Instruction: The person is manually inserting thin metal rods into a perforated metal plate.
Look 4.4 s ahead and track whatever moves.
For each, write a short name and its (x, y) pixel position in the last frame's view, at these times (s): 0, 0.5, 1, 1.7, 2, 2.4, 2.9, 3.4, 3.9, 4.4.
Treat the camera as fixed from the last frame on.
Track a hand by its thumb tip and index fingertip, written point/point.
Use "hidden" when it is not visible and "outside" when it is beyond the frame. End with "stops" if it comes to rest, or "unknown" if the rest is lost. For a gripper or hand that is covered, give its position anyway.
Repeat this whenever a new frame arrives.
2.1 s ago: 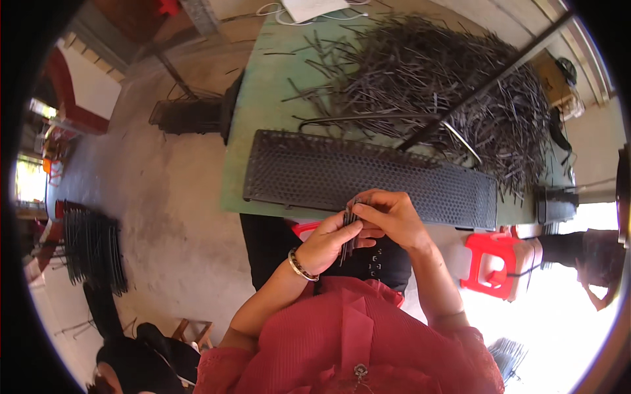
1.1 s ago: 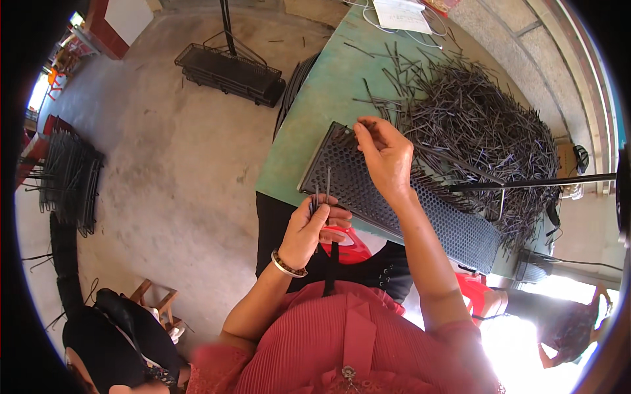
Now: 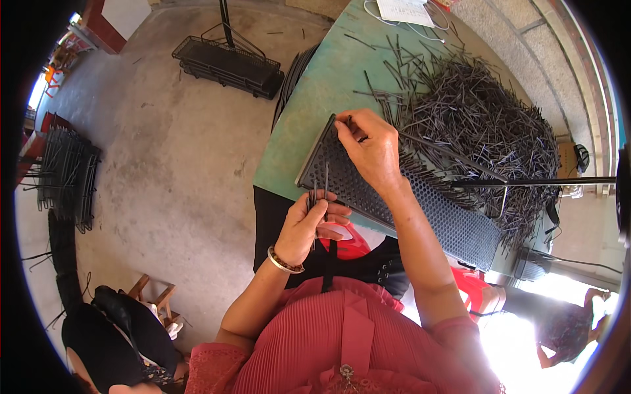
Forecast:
small bunch of thin dark rods: (314, 202) (314, 204) (313, 211) (319, 221) (320, 223) (324, 226) (331, 231) stops
left hand: (323, 199)/(334, 199) (324, 201)/(335, 199) (324, 203)/(333, 201) (326, 205)/(336, 208) (325, 208)/(337, 211) (329, 206)/(342, 210) (345, 202)/(360, 202) (339, 206)/(355, 204) stops
right hand: (342, 126)/(345, 119) (346, 127)/(348, 122) (348, 120)/(353, 106) (348, 122)/(355, 111) (340, 130)/(345, 119) (354, 141)/(357, 129) (370, 165)/(367, 166) (362, 132)/(369, 127) (354, 139)/(356, 129) (361, 136)/(364, 128)

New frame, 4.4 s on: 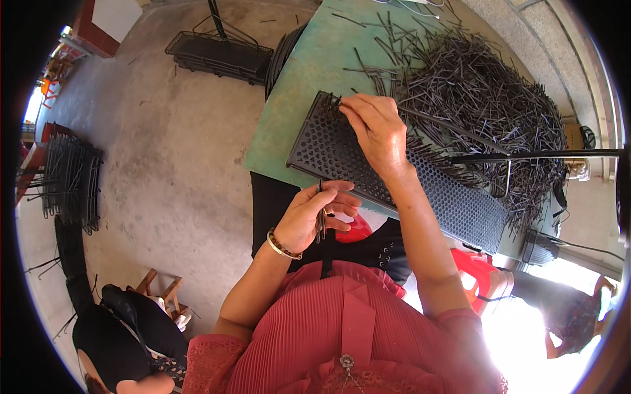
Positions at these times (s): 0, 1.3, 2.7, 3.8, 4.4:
small bunch of thin dark rods: (321, 214) (309, 211) (333, 191) (321, 183) (340, 159)
left hand: (333, 188)/(350, 187) (312, 186)/(329, 190) (332, 171)/(351, 164) (311, 179)/(320, 168) (341, 167)/(342, 155)
right hand: (347, 111)/(349, 103) (344, 106)/(350, 106) (357, 225)/(344, 213) (367, 112)/(371, 106) (355, 134)/(354, 125)

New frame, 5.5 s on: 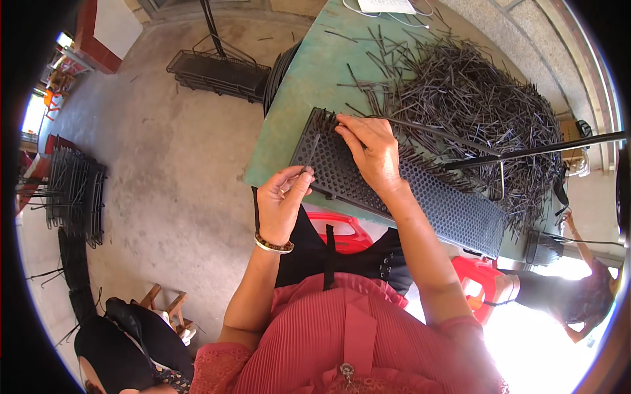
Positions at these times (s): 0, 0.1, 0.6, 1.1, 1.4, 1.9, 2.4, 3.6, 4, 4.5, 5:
black perforated metal plate with pole: (406, 186) (406, 186) (406, 186) (406, 186) (406, 186) (412, 186) (435, 205) (458, 205) (411, 185) (400, 207) (398, 213)
left hand: (306, 177)/(305, 168) (307, 177)/(306, 168) (312, 179)/(312, 170) (294, 157)/(282, 137) (299, 160)/(289, 141) (299, 158)/(293, 141) (284, 148)/(277, 136) (283, 133)/(283, 137) (374, 99)/(379, 68) (406, 133)/(431, 109) (396, 130)/(411, 97)
right hand: (343, 131)/(346, 118) (341, 133)/(342, 120) (353, 131)/(354, 115) (369, 125)/(372, 113) (358, 124)/(359, 112) (391, 141)/(393, 128) (505, 243)/(510, 243) (504, 228)/(500, 226) (505, 228)/(501, 226) (505, 233)/(499, 233) (505, 235)/(498, 235)

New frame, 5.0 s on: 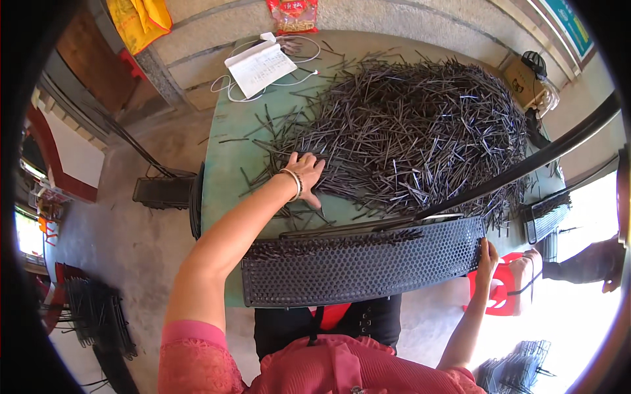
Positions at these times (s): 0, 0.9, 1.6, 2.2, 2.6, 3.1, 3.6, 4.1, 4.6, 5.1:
black perforated metal plate with pole: (371, 264) (370, 265) (370, 267) (363, 266) (357, 259) (357, 258) (363, 253) (367, 247) stops
thick bundle of thin dark rods: hidden (335, 131) (311, 137) (332, 152) (314, 145) (320, 153) (324, 138) (302, 163) (295, 276) (315, 318)
left hand: (317, 205)/(320, 162) (332, 150)/(325, 141) (329, 142)/(323, 140) (340, 164)/(333, 141) (329, 148)/(323, 144) (334, 158)/(331, 148) (338, 126)/(343, 123) (321, 143)/(330, 140) (315, 278)/(320, 276) (327, 318)/(333, 311)
right hand: (485, 240)/(480, 242) (485, 239)/(478, 243) (484, 240)/(479, 241) (482, 241)/(479, 242) (477, 237)/(474, 238) (480, 240)/(477, 241) (483, 239)/(479, 240) (401, 263)/(385, 246) (349, 204)/(332, 207) (332, 240)/(333, 224)

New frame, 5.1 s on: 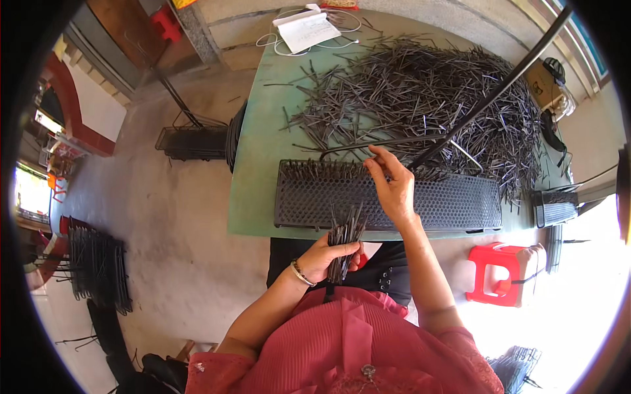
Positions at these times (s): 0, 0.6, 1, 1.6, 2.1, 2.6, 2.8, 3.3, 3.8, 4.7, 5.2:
left hand: (355, 246)/(361, 242) (346, 236)/(358, 246) (357, 242)/(360, 250) (363, 251)/(364, 244) (356, 247)/(363, 250) (360, 248)/(365, 246) (359, 244)/(365, 241) (361, 246)/(369, 243) (358, 247)/(367, 244) (361, 246)/(370, 243) (363, 247)/(369, 243)
right hand: (371, 163)/(373, 149) (363, 163)/(365, 150) (361, 165)/(363, 152) (350, 206)/(350, 200) (387, 163)/(389, 156) (370, 176)/(371, 165) (367, 203)/(368, 199) (394, 165)/(393, 165) (381, 171)/(382, 168) (381, 168)/(392, 147) (382, 167)/(386, 150)

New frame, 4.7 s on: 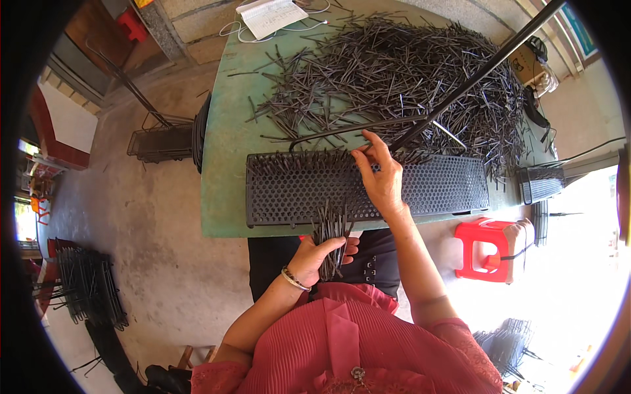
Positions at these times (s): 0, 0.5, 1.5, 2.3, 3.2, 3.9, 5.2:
thick bundle of thin dark rods: (331, 241) (332, 241) (332, 238) (334, 242) (334, 242) (334, 244) (293, 244)
left hand: (342, 239)/(351, 235) (345, 241)/(350, 235) (344, 238)/(351, 231) (349, 243)/(354, 236) (346, 242)/(354, 235) (346, 242)/(355, 235) (302, 239)/(310, 232)
right hand: (357, 154)/(367, 130) (358, 153)/(361, 134) (350, 157)/(353, 140) (380, 154)/(377, 148) (371, 156)/(373, 144) (366, 164)/(368, 153) (266, 156)/(269, 146)

